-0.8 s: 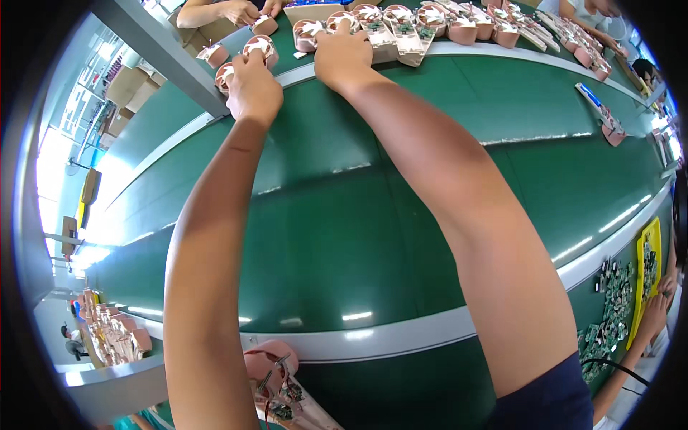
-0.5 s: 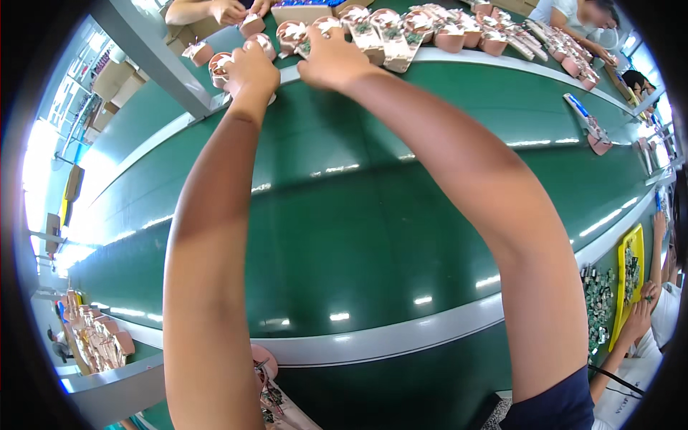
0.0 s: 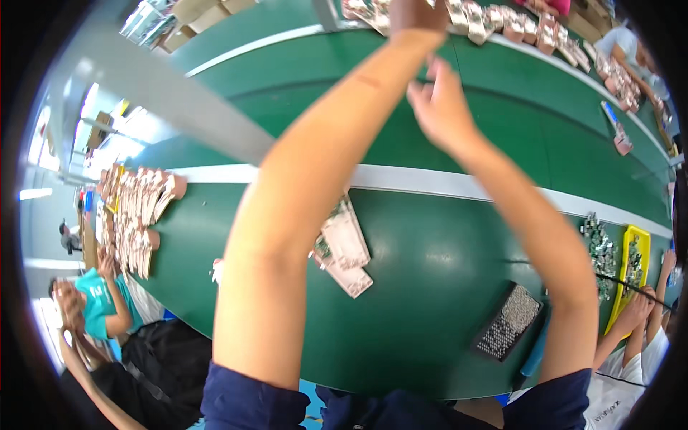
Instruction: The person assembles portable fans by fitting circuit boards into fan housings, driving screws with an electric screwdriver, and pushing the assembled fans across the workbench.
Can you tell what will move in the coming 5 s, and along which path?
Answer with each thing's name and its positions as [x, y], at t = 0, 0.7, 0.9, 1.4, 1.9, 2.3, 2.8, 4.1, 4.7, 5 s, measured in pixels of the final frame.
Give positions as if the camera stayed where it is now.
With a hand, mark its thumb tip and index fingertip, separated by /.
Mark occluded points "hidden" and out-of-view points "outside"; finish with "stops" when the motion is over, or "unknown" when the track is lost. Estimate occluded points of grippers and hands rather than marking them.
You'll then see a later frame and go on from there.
pink portable fan housing: hidden [285, 276] [290, 267] [289, 263] [289, 253] [276, 254] [280, 254] [413, 167] [423, 35] [423, 14]
pink portable fan housing: hidden hidden [330, 216] [330, 216] [323, 209] [321, 201] [318, 201] [499, 152] [466, 39] [454, 15]
pink portable fan housing: [343, 228] [321, 190] [335, 177] [378, 182] [367, 191] [367, 186] [361, 184] [515, 143] [478, 50] [465, 27]
left hand: outside [347, 259]/[305, 239] [358, 256]/[315, 235] [352, 257]/[318, 226] [336, 251]/[323, 223] [320, 257]/[314, 238] [314, 260]/[306, 239] [392, 180]/[387, 151] [409, 2]/outside [423, 1]/outside
right hand: [414, 84]/[432, 59] [333, 219]/[326, 186] [352, 205]/[342, 177] [390, 208]/[384, 180] [346, 218]/[355, 178] [346, 224]/[344, 183] [359, 219]/[347, 184] [478, 167]/[478, 130] [492, 26]/[491, 19] [458, 12]/[462, 5]

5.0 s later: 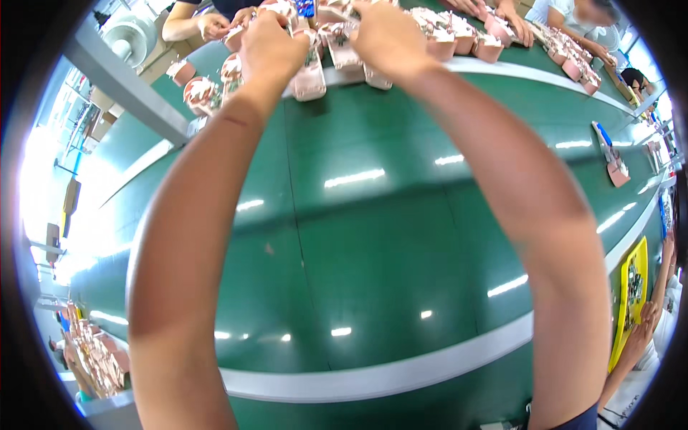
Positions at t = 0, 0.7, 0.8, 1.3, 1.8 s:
pink portable fan housing: [298, 56] [281, 60] stops
pink portable fan housing: [342, 41] [318, 41] stops
left hand: [303, 30]/[281, 23] [321, 85]/[302, 71] [338, 134]/[327, 128] outside outside
right hand: [359, 28]/[365, 15] [387, 52]/[409, 49] [387, 90]/[398, 88] outside/[284, 422] outside

